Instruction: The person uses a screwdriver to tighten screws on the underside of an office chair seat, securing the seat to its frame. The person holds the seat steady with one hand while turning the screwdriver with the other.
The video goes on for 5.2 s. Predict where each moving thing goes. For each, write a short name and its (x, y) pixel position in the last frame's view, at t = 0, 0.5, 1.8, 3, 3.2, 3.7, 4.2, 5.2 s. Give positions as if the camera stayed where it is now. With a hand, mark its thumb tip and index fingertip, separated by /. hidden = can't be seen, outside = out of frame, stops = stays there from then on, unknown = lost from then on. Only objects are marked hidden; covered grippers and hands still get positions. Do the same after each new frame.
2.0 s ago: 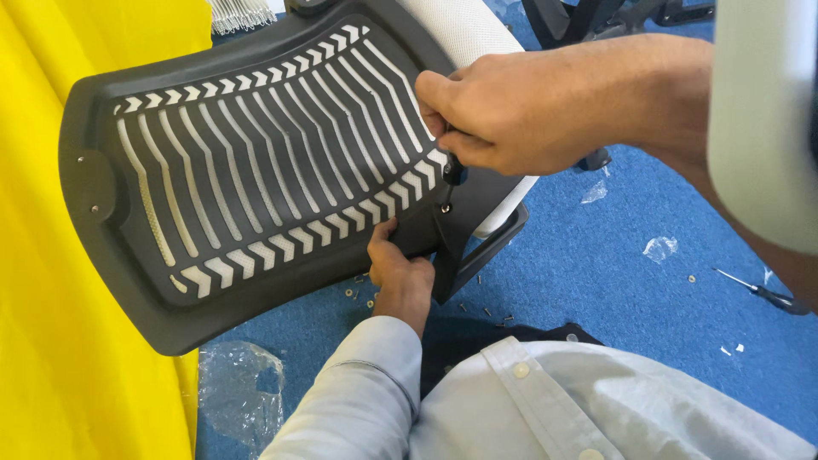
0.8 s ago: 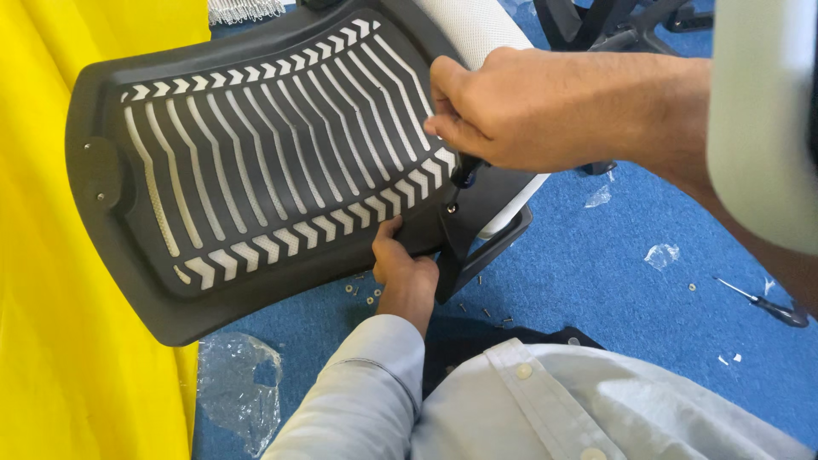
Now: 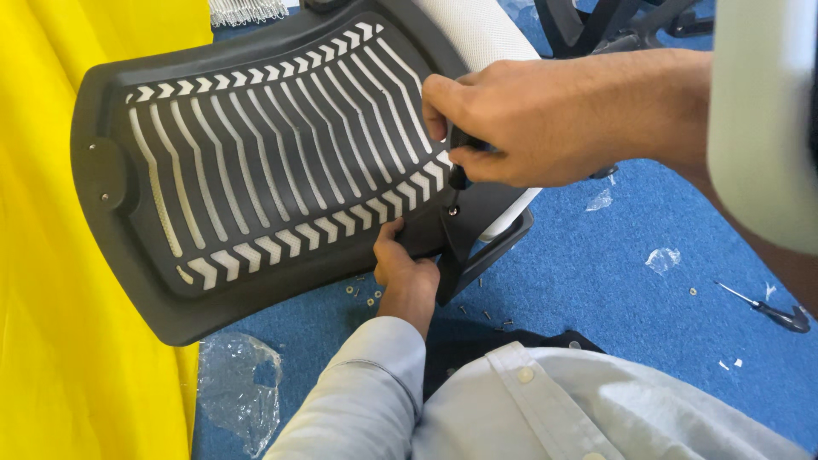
right hand: (448, 159)/(439, 127) (457, 162)/(441, 119) (453, 134)/(482, 106) (451, 156)/(457, 118) (452, 157)/(447, 108) (457, 131)/(456, 113) (454, 129)/(470, 100) (442, 127)/(469, 87)

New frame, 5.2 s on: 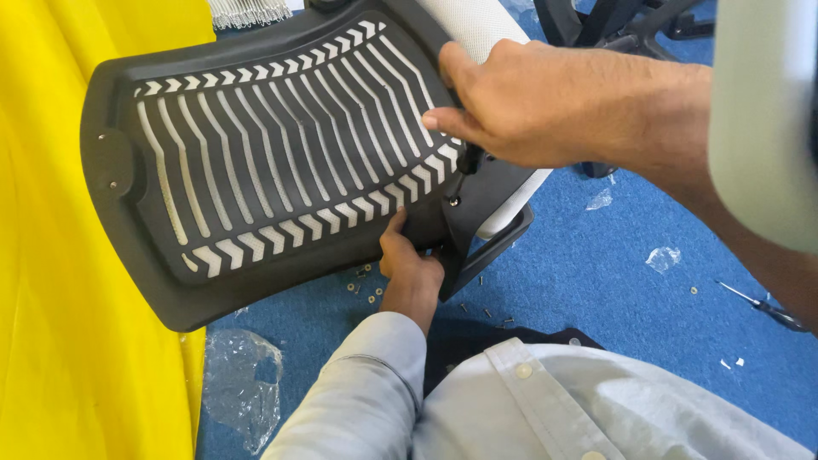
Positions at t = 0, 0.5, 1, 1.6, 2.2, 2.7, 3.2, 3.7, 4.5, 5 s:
right hand: (446, 124)/(472, 84) (454, 166)/(459, 119) (471, 154)/(452, 133) (469, 159)/(460, 127) (450, 161)/(442, 142) (464, 148)/(461, 105) (461, 130)/(486, 79) (453, 144)/(489, 105) (456, 132)/(479, 109) (450, 124)/(484, 106)

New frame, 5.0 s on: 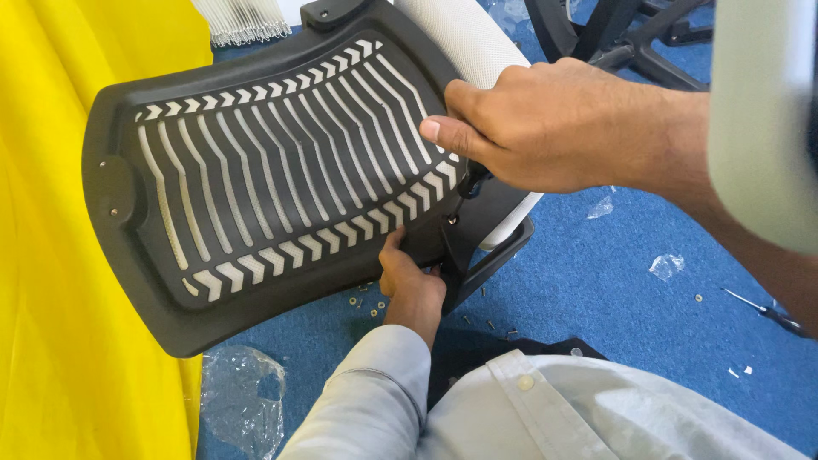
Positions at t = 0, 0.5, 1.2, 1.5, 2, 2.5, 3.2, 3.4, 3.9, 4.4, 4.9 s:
black-handled screwdriver: (473, 180) (473, 187) (466, 197) (471, 190) (468, 193) (473, 186) (457, 173) (452, 169) (473, 173) (472, 173) (480, 169)
right hand: (441, 140)/(475, 120) (465, 166)/(477, 132) (444, 166)/(469, 143) (456, 183)/(456, 155) (436, 159)/(471, 135) (465, 187)/(457, 163) (435, 180)/(445, 147) (432, 179)/(435, 133) (472, 150)/(477, 127) (456, 133)/(471, 120) (465, 140)/(486, 106)

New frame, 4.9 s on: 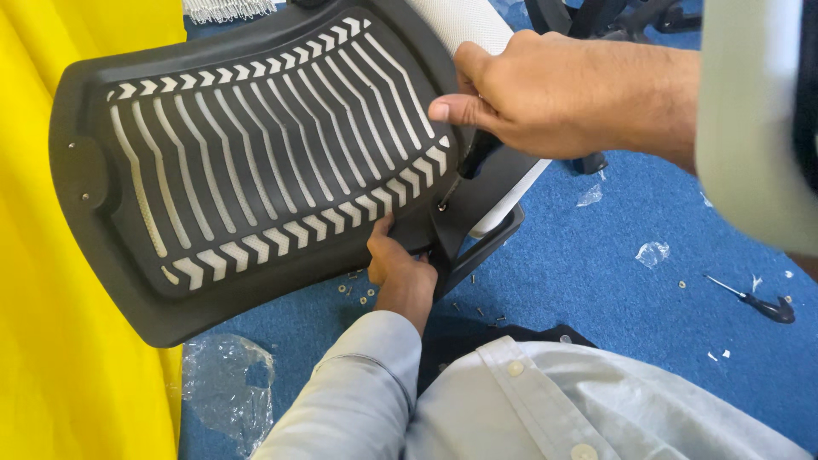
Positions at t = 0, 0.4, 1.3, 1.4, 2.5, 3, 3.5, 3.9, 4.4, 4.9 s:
black-handled screwdriver: (476, 156) (461, 153) (456, 168) (458, 166) (457, 153) (462, 165) (455, 144) (463, 168) (468, 163) (464, 157)
right hand: (461, 125)/(483, 91) (451, 172)/(441, 124) (450, 164)/(443, 129) (461, 165)/(454, 116) (463, 161)/(437, 126) (445, 135)/(482, 99) (459, 172)/(481, 121) (463, 139)/(496, 121) (459, 134)/(489, 84) (471, 154)/(451, 114)

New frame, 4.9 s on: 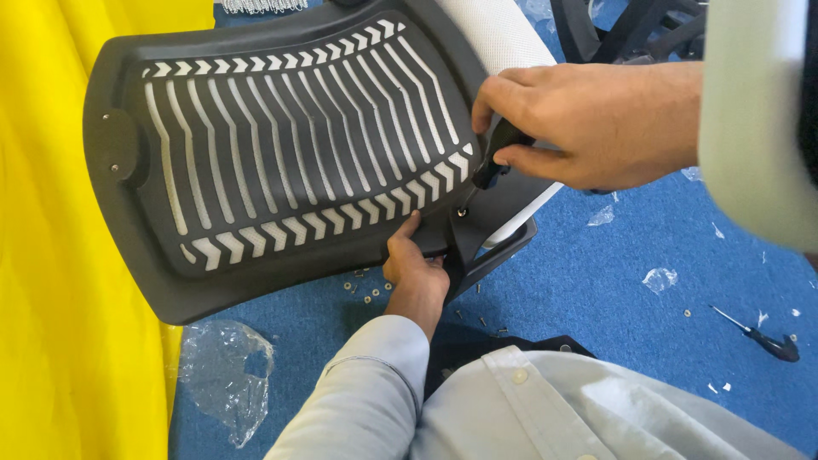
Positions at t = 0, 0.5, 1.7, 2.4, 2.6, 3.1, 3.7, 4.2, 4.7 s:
black-handled screwdriver: (492, 164) (495, 166) (502, 167) (497, 174) (494, 177) (498, 175) (487, 177) stops
right hand: (499, 161)/(483, 121) (490, 137)/(502, 112) (505, 132)/(523, 109) (502, 159)/(519, 120) (480, 154)/(501, 124) (486, 155)/(499, 122) (473, 169)/(478, 133) (476, 160)/(496, 138) (474, 152)/(508, 130)

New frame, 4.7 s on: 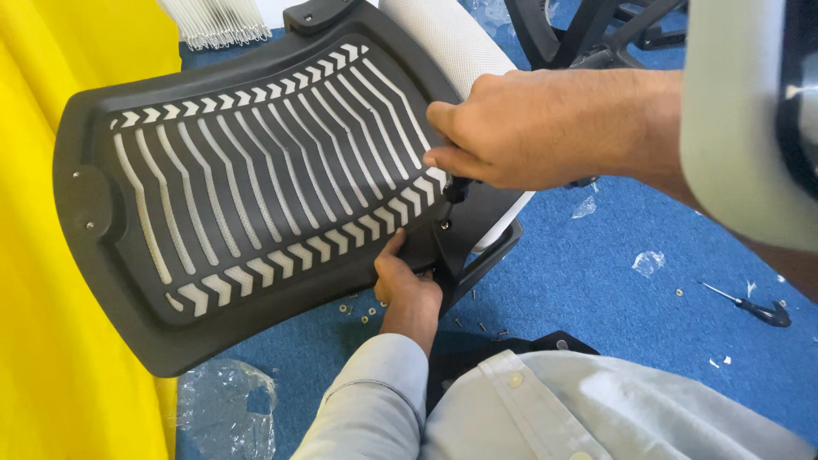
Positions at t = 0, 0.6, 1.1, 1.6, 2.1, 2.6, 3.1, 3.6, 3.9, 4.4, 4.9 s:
black-handled screwdriver: (456, 188) (463, 183) (458, 169) (457, 179) (458, 184) (458, 179) (460, 167) (459, 178) (448, 173) (447, 174) (456, 171)
right hand: (437, 164)/(468, 138) (438, 162)/(478, 124) (446, 189)/(446, 143) (451, 163)/(443, 139) (438, 161)/(454, 141) (450, 164)/(465, 126) (454, 179)/(456, 130) (446, 170)/(461, 142) (439, 170)/(440, 129) (442, 169)/(430, 146) (453, 156)/(448, 126)

